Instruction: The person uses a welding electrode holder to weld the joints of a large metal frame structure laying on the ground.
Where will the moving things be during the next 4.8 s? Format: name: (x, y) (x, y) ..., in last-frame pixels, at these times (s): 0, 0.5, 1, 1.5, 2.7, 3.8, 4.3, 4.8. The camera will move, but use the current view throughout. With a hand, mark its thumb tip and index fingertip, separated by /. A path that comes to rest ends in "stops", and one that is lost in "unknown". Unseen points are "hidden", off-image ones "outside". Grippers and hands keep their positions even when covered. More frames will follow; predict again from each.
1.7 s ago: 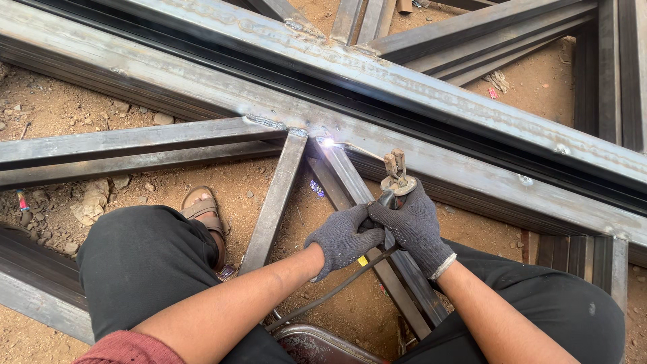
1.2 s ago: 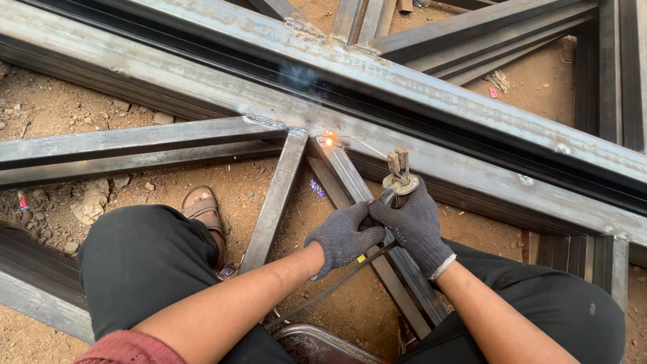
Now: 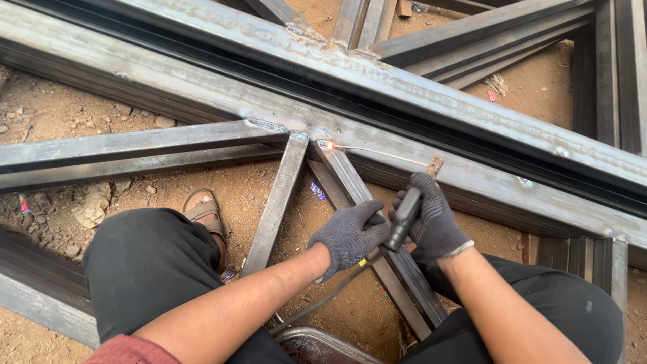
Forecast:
welding electrode holder with rod: (411, 202) (418, 203) (412, 195) (403, 193) (395, 199) stops
left hand: (389, 233)/(382, 205) (375, 241)/(372, 213) (377, 247)/(371, 221) (386, 235)/(383, 209) (385, 241)/(387, 223) (379, 239)/(378, 223) (384, 240)/(385, 215) (382, 241)/(384, 220)
right hand: (411, 176)/(408, 184) (420, 176)/(418, 185) (399, 186)/(408, 185) (375, 204)/(410, 184) (371, 212)/(399, 196) (375, 206)/(394, 187) (371, 208)/(400, 192) (368, 211)/(398, 193)

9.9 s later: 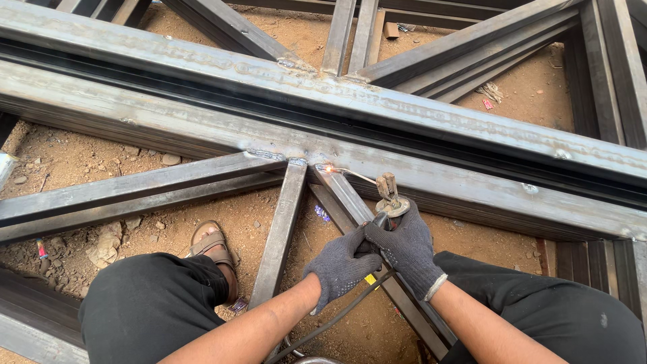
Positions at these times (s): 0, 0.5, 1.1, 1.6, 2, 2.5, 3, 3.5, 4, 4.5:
welding electrode holder with rod: (386, 214) (389, 215) (385, 214) (385, 213) (386, 213) (385, 213) (386, 213) (383, 212) (390, 211) (367, 218)
left hand: (379, 262)/(378, 238) (379, 260)/(378, 239) (379, 259)/(379, 238) (379, 259)/(379, 236) (378, 260)/(377, 236) (379, 260)/(379, 239) (378, 257)/(378, 231) (377, 259)/(376, 237) (380, 257)/(376, 223) (368, 271)/(363, 264)
right hand: (366, 230)/(391, 211) (366, 227)/(398, 204) (364, 228)/(391, 209) (363, 227)/(391, 207) (363, 227)/(393, 206) (364, 228)/(391, 209) (364, 227)/(394, 203) (363, 227)/(390, 210) (375, 218)/(390, 207) (355, 243)/(376, 199)

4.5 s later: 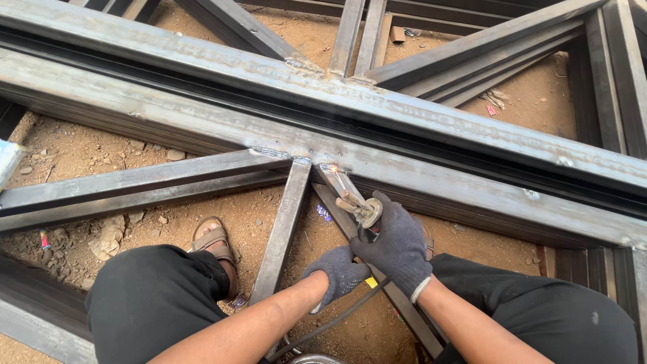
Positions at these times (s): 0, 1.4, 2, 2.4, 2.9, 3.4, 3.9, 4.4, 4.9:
welding electrode holder with rod: (368, 218) (365, 214) (389, 211) (386, 211) (386, 212) (405, 225) (388, 213) (385, 213) (396, 209)
left hand: (368, 272)/(364, 265) (365, 258)/(358, 247) (378, 258)/(379, 234) (378, 257)/(378, 237) (378, 258)/(377, 241) (378, 242)/(369, 212) (380, 258)/(382, 237) (380, 259)/(380, 238) (377, 255)/(371, 232)
right hand: (355, 244)/(377, 200) (345, 233)/(369, 193) (364, 226)/(402, 193) (363, 228)/(399, 195) (363, 228)/(399, 195) (405, 199)/(405, 210) (363, 225)/(403, 191) (362, 225)/(400, 192) (380, 222)/(414, 197)

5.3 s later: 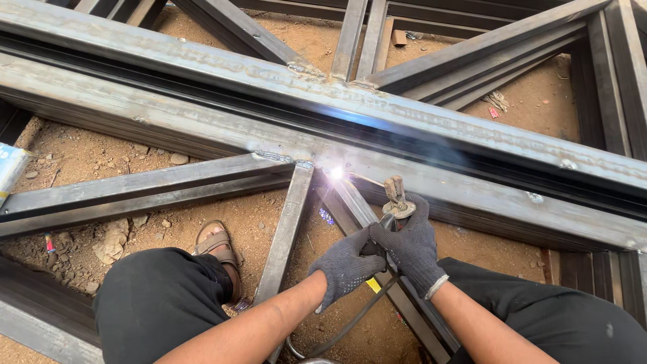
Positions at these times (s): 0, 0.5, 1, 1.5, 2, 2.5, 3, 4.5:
left hand: (386, 263)/(388, 242) (382, 264)/(384, 234) (382, 263)/(384, 238) (383, 266)/(382, 240) (382, 263)/(384, 238) (382, 265)/(382, 235) (378, 262)/(380, 224) (381, 263)/(381, 235)

